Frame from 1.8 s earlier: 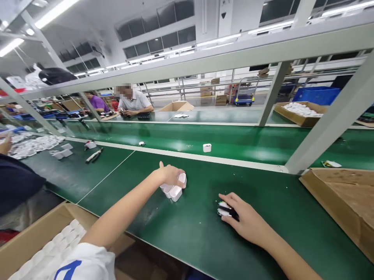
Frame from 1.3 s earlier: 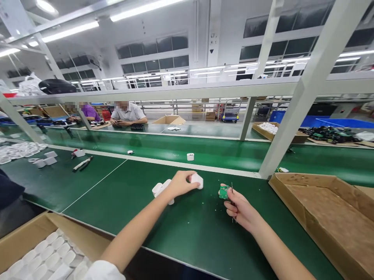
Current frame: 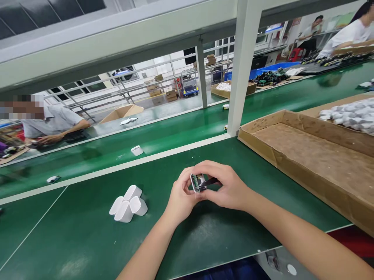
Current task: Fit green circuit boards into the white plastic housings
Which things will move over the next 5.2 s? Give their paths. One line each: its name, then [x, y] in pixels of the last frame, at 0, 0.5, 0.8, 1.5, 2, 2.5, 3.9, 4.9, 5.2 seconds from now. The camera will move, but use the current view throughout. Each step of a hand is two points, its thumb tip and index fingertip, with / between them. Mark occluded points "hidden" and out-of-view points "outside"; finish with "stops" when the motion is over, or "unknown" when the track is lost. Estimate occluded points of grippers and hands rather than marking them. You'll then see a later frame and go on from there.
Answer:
white plastic housing: [195, 184] [191, 184] [191, 183] [190, 182] [192, 184] [191, 183] [193, 184] [194, 179] [188, 177]
green circuit board: [199, 183] [196, 187] [197, 186] [196, 191] [195, 189] [195, 184] [195, 186] [195, 179] [187, 176]
black tweezers: [209, 182] [202, 187] [203, 191] [210, 207] [209, 207] [205, 183] [210, 191] [205, 169] [200, 173]
left hand: [210, 196]/[203, 171] [196, 190]/[201, 172] [200, 186]/[200, 171] [195, 183]/[197, 170] [194, 188]/[199, 171] [201, 189]/[201, 173] [209, 192]/[203, 173] [197, 185]/[197, 173] [198, 179]/[190, 174]
right hand: [200, 192]/[191, 177] [197, 189]/[187, 182] [196, 189]/[187, 181] [199, 191]/[190, 186] [198, 191]/[188, 187] [192, 199]/[184, 176] [193, 195]/[186, 178] [191, 183]/[191, 165] [203, 171]/[192, 165]

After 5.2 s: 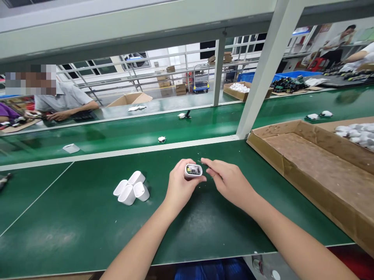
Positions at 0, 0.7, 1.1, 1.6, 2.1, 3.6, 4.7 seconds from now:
white plastic housing: [193, 171] [197, 170] [195, 170] [194, 169] [196, 171] [191, 165] [145, 135]
black tweezers: [207, 169] [204, 170] [203, 169] [204, 168] [204, 172] [203, 164] [195, 186]
left hand: [204, 175]/[196, 168] [196, 172]/[198, 169] [197, 173]/[197, 169] [199, 172]/[197, 169] [196, 173]/[199, 171] [196, 169]/[193, 163] [138, 193]/[147, 170]
right hand: [210, 168]/[199, 160] [211, 173]/[204, 169] [212, 174]/[203, 170] [211, 172]/[204, 168] [212, 174]/[204, 170] [209, 170]/[201, 164] [198, 184]/[191, 183]

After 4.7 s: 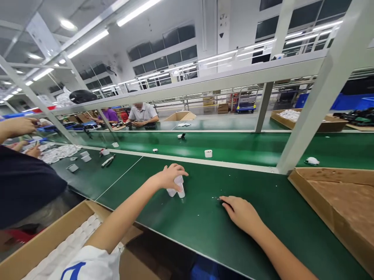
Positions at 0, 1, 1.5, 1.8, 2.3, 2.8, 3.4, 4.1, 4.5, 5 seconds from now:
white plastic housing: [180, 187] [223, 185] [228, 199] [223, 186] [221, 191] [221, 193] [219, 185] [225, 198] stops
green circuit board: hidden [264, 157] [254, 164] [246, 169] [231, 191] [231, 191] [234, 186] [228, 197] [226, 197] [225, 197]
black tweezers: [223, 201] [255, 160] [246, 163] [239, 165] [240, 179] [242, 199] [245, 198] [244, 201] [242, 204] [238, 205]
left hand: [179, 189]/[188, 175] [226, 190]/[225, 185] [231, 198]/[234, 193] [231, 190]/[225, 183] [239, 200]/[229, 185] [239, 204]/[228, 188] [234, 194]/[224, 181] [236, 212]/[236, 198] [234, 213]/[236, 200] [228, 207]/[230, 199]
right hand: [225, 200]/[219, 198] [252, 165]/[257, 163] unknown

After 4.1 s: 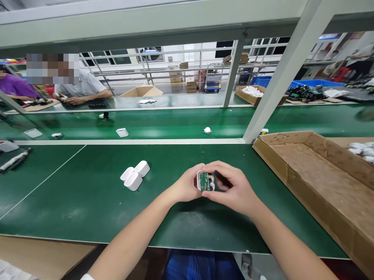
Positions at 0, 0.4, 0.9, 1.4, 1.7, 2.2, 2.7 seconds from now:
green circuit board: [206, 181] [204, 183] [202, 184] [202, 186] [202, 180] [201, 175] [201, 173]
black tweezers: [223, 180] [219, 183] [215, 185] [213, 177] [214, 173] [220, 166] [206, 170]
left hand: [212, 191]/[211, 176] [210, 193]/[211, 178] [203, 188]/[205, 179] [206, 188]/[206, 180] [201, 184]/[206, 178] [201, 181]/[205, 171] [195, 176]/[201, 170]
right hand: [204, 191]/[202, 174] [203, 191]/[198, 176] [201, 189]/[195, 176] [201, 189]/[193, 179] [199, 184]/[197, 163] [216, 165]/[205, 159] [217, 173]/[206, 166]

